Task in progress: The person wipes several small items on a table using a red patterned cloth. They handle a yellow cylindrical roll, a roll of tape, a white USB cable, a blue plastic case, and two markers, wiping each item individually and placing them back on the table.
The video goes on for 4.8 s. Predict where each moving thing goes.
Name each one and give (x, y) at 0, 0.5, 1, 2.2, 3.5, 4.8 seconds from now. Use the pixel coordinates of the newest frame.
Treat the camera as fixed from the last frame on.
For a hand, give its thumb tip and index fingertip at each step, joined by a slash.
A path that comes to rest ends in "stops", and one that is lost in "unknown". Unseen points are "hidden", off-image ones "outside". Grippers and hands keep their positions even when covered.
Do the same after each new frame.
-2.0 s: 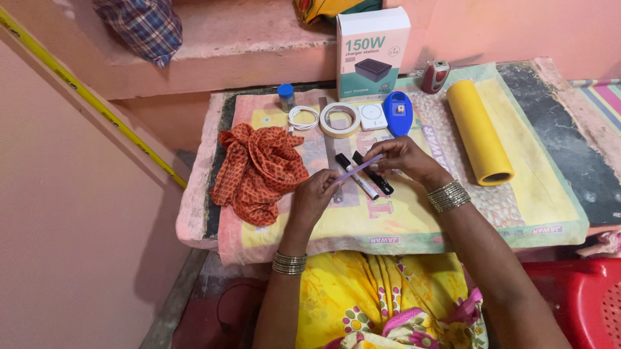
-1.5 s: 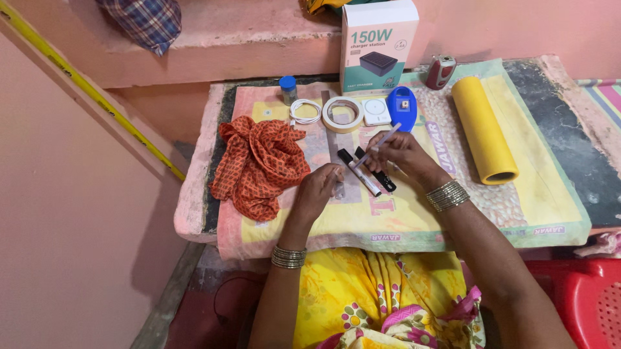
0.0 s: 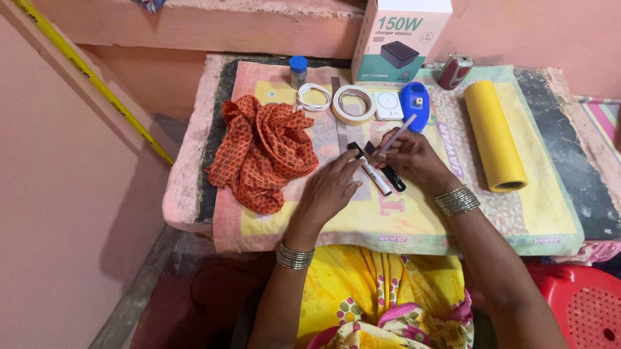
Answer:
purple pen: (396, 135) (394, 131) (390, 134) (385, 137) (386, 158) (440, 118)
left hand: (360, 184)/(359, 163) (357, 189)/(372, 171) (357, 187)/(369, 174) (355, 188)/(368, 175) (351, 178)/(354, 165) (349, 175)/(348, 165)
right hand: (385, 155)/(382, 146) (380, 148)/(380, 143) (375, 153)/(374, 147) (373, 156)/(372, 151) (393, 143)/(391, 138) (438, 111)/(441, 105)

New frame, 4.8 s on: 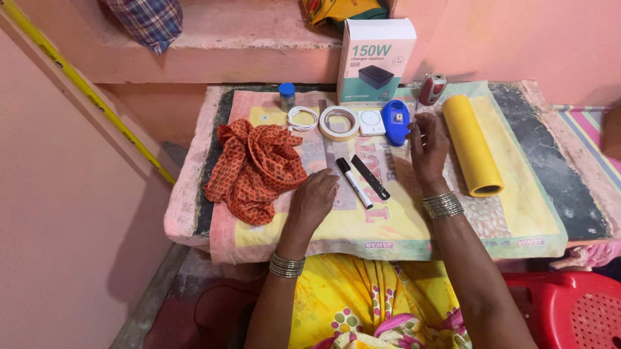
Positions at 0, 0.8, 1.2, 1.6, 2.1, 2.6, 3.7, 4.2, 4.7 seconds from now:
black utility knife: (371, 177) (371, 177) (371, 177) (369, 175) (392, 138) (420, 123) (413, 128) (413, 133) (413, 133)
left hand: (336, 186)/(335, 178) (337, 186)/(336, 178) (337, 186)/(335, 178) (336, 187)/(335, 178) (337, 186)/(336, 178) (337, 187)/(336, 179) (336, 187)/(336, 179) (332, 190)/(332, 185) (352, 194)/(343, 210)
right hand: (413, 125)/(416, 120) (421, 137)/(423, 135) (379, 152)/(383, 153) (362, 176)/(369, 163) (389, 145)/(391, 138) (421, 133)/(422, 117) (411, 136)/(415, 136) (421, 146)/(427, 136) (425, 164)/(433, 165)

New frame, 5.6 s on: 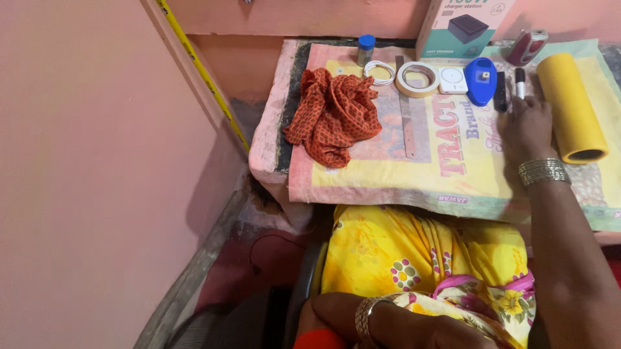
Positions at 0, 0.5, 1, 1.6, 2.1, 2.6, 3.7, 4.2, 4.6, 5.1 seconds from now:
roll of masking tape: (417, 80) (417, 80) (417, 80) (418, 72) (442, 74) (452, 108) stops
steel ruler: (405, 108) (405, 108) (405, 108) (405, 108) (405, 108) (405, 108) (403, 102) (410, 100) (421, 99) (549, 112)
right hand: (508, 115)/(514, 103) (522, 113)/(522, 112) (517, 106)/(515, 100) (413, 100)/(421, 87) (435, 105)/(436, 95) (441, 132)/(444, 114) (405, 156)/(420, 152) (426, 148)/(438, 150) (444, 143)/(453, 145) (570, 164)/(567, 172)

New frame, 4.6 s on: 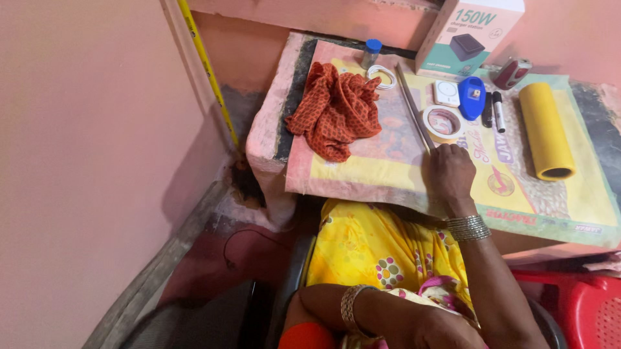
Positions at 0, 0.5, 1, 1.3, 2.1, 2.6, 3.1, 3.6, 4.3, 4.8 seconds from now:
roll of masking tape: (441, 123) (441, 123) (441, 123) (441, 123) (443, 126) (411, 88) (417, 88) (425, 84) (439, 78) (439, 78)
steel ruler: (415, 110) (522, 136) (515, 139) stops
red patterned cloth: (335, 109) (335, 109) (335, 109) (335, 109) (335, 109) (335, 109) (335, 109) (324, 108) (323, 106) (317, 104)
left hand: outside outside outside outside outside (476, 345)/(469, 338) (438, 151)/(431, 146) (383, 120)/(356, 96) (365, 114)/(334, 95) (361, 115)/(336, 94)
right hand: (433, 152)/(440, 155) (537, 182)/(534, 189) (521, 183)/(529, 176) (516, 186)/(518, 188) (439, 142)/(445, 134) (408, 107)/(414, 102) (412, 105)/(422, 89) (413, 105)/(421, 96) (377, 96)/(378, 90) (376, 95)/(375, 81)

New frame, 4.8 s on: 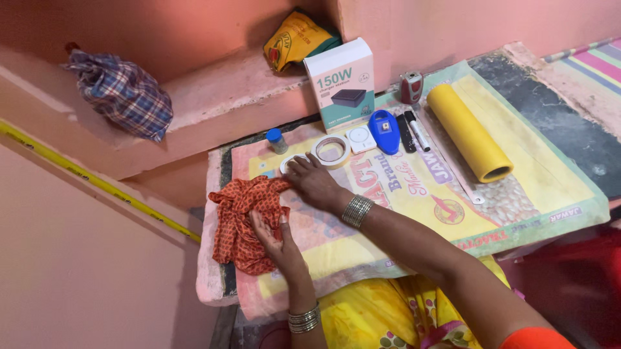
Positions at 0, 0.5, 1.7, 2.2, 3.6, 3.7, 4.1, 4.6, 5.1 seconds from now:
red patterned cloth: (248, 221) (251, 219) (279, 178) (278, 210) (294, 151) (296, 149) (304, 142) (324, 131) (377, 105)
left hand: (283, 219)/(253, 211) (285, 213)/(255, 199) (284, 214)/(264, 198) (262, 217)/(257, 205) (308, 187)/(305, 170) (311, 180)/(307, 167) (315, 173)/(309, 161) (332, 175)/(325, 161) (335, 177)/(329, 161)
right hand: (294, 185)/(288, 173) (300, 192)/(304, 190) (282, 187)/(286, 169) (279, 216)/(271, 198) (310, 167)/(300, 151) (310, 164)/(301, 148) (319, 155)/(311, 138) (339, 143)/(333, 127) (382, 124)/(382, 108)

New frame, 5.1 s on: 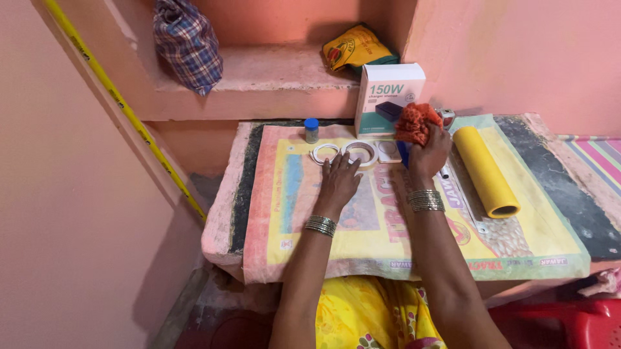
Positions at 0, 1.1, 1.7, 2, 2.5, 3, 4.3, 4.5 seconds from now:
red patterned cloth: (418, 123) (476, 158) (417, 207) (385, 196) (425, 163) (377, 169) (452, 210) (454, 222)
left hand: (360, 176)/(359, 159) (370, 183)/(371, 165) (363, 171)/(363, 160) (349, 163)/(350, 154) (367, 165)/(360, 168) (386, 174)/(387, 148) (374, 172)/(368, 170) (383, 176)/(381, 170)
right hand: (417, 141)/(423, 126) (490, 174)/(486, 159) (442, 229)/(432, 205) (399, 227)/(392, 199) (421, 184)/(421, 171) (370, 187)/(364, 175) (460, 238)/(464, 211) (459, 249)/(461, 224)

